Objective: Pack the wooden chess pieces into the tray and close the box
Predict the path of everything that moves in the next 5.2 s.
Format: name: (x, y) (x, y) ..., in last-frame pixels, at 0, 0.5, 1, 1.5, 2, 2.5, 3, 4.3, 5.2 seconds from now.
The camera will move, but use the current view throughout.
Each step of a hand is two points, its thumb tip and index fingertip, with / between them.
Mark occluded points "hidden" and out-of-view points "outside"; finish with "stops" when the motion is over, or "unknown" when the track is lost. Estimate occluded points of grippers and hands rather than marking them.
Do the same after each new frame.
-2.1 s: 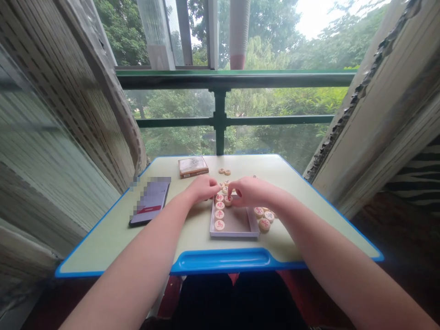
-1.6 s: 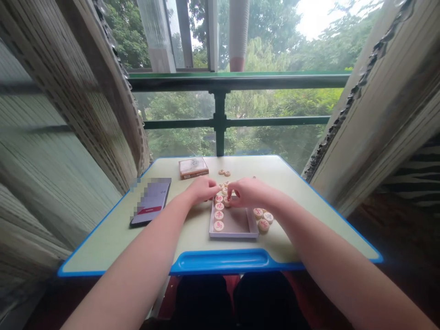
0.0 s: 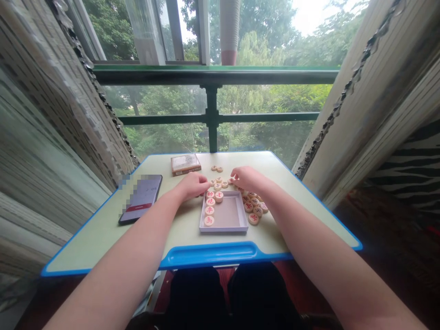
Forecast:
round wooden chess piece with red character: (231, 181) (231, 181) (231, 181) (231, 174) (229, 193) (228, 207) (226, 208) (223, 211) (220, 207)
left hand: (207, 186)/(205, 192) (206, 186)/(206, 192) (207, 186)/(205, 192) (208, 186)/(205, 192) (207, 186)/(205, 192) (207, 186)/(205, 192) (207, 186)/(204, 192) (207, 186)/(205, 191) (211, 185)/(217, 187)
right hand: (235, 181)/(232, 177) (238, 181)/(236, 178) (234, 180)/(229, 177) (231, 178)/(227, 173) (228, 203)/(229, 196) (236, 209)/(231, 206) (233, 211)/(231, 204) (229, 217)/(229, 210) (222, 213)/(232, 208)

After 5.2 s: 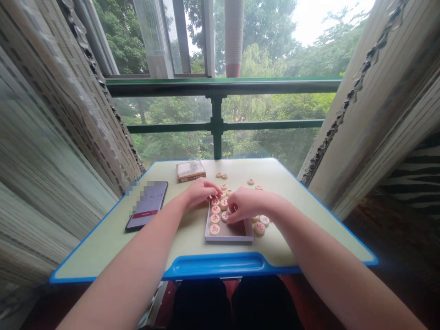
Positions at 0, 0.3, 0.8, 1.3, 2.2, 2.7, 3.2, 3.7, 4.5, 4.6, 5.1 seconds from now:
round wooden chess piece with red character: hidden hidden hidden hidden (243, 191) (240, 184) (238, 213) (237, 214) (226, 216) (226, 215) (224, 213)
right hand: (228, 223)/(237, 218) (228, 222)/(236, 217) (227, 220)/(236, 216) (228, 220)/(235, 215) (243, 189)/(243, 188) (242, 186)/(239, 182) (243, 221)/(235, 211) (244, 221)/(235, 211) (233, 221)/(225, 214) (233, 221)/(225, 214) (231, 217)/(225, 210)

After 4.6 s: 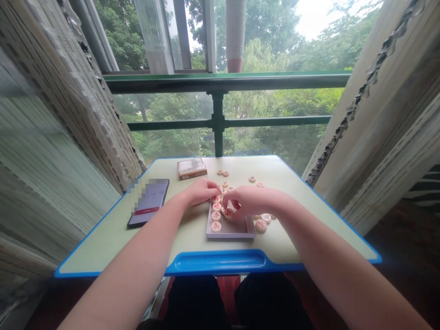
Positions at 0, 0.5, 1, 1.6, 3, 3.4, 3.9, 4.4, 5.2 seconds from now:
round wooden chess piece with red character: hidden hidden hidden hidden hidden (254, 211) (254, 205) (226, 222) (232, 229)
left hand: (217, 193)/(221, 196) (217, 193)/(221, 196) (217, 193)/(220, 197) (218, 194)/(222, 197) (219, 183)/(218, 176) (205, 194)/(198, 183) (204, 203)/(201, 193) (210, 199)/(211, 196) (208, 197)/(209, 199)
right hand: (235, 218)/(227, 210) (232, 214)/(226, 206) (232, 213)/(228, 207) (236, 210)/(232, 204) (256, 211)/(255, 207) (255, 211)/(255, 209) (255, 206)/(258, 205) (231, 224)/(237, 226) (236, 232)/(232, 232)

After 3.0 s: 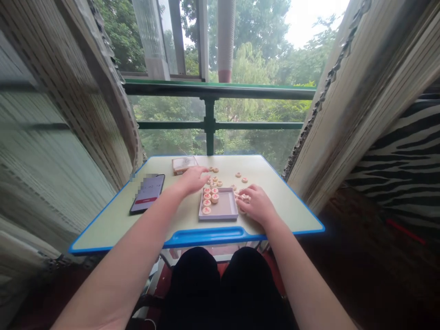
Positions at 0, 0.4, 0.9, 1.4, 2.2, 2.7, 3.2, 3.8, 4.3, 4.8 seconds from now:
round wooden chess piece with red character: hidden (237, 199) (237, 193) (215, 205) (219, 210) (219, 207) (218, 208) (216, 207) stops
left hand: (210, 176)/(208, 171) (198, 185)/(191, 177) (197, 193)/(194, 186) (202, 189)/(202, 188) (200, 188)/(201, 191) (200, 187)/(200, 189) (199, 187)/(200, 189) (200, 188)/(200, 190) stops
right hand: (239, 198)/(238, 195) (238, 198)/(238, 197) (238, 194)/(240, 194) (219, 207)/(223, 209) (222, 212)/(219, 212) (222, 217)/(218, 209) (222, 216)/(217, 210) (223, 214)/(216, 207) (221, 220)/(214, 210) (219, 221)/(213, 211)

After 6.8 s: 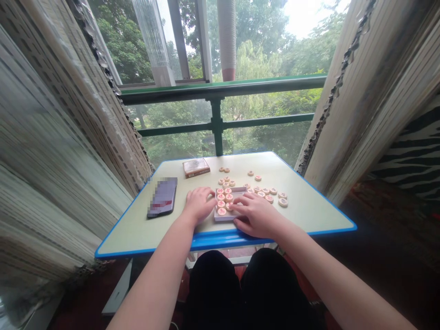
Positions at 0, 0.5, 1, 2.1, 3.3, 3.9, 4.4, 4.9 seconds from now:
round wooden chess piece with red character: hidden hidden hidden (256, 202) (229, 200) (228, 206) stops
right hand: (236, 219)/(229, 210) (232, 219)/(229, 203) (238, 207)/(235, 197) (256, 206)/(253, 205) (232, 205)/(231, 204) (228, 209)/(229, 205) (229, 207)/(228, 203) (231, 206)/(230, 205)

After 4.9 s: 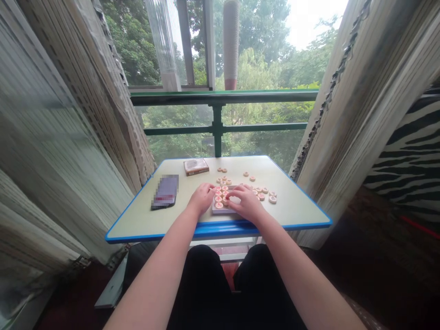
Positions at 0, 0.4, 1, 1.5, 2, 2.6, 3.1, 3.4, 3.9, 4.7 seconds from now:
round wooden chess piece with red character: hidden hidden hidden (264, 194) (262, 192) (236, 204) (238, 205) (239, 206) (239, 206) (235, 209)
right hand: (227, 201)/(226, 200) (255, 188)/(251, 185) (262, 195)/(259, 193) (263, 194)/(260, 193) (260, 191)/(261, 185) (239, 203)/(236, 205) (239, 202)/(236, 207) (240, 204)/(236, 208) stops

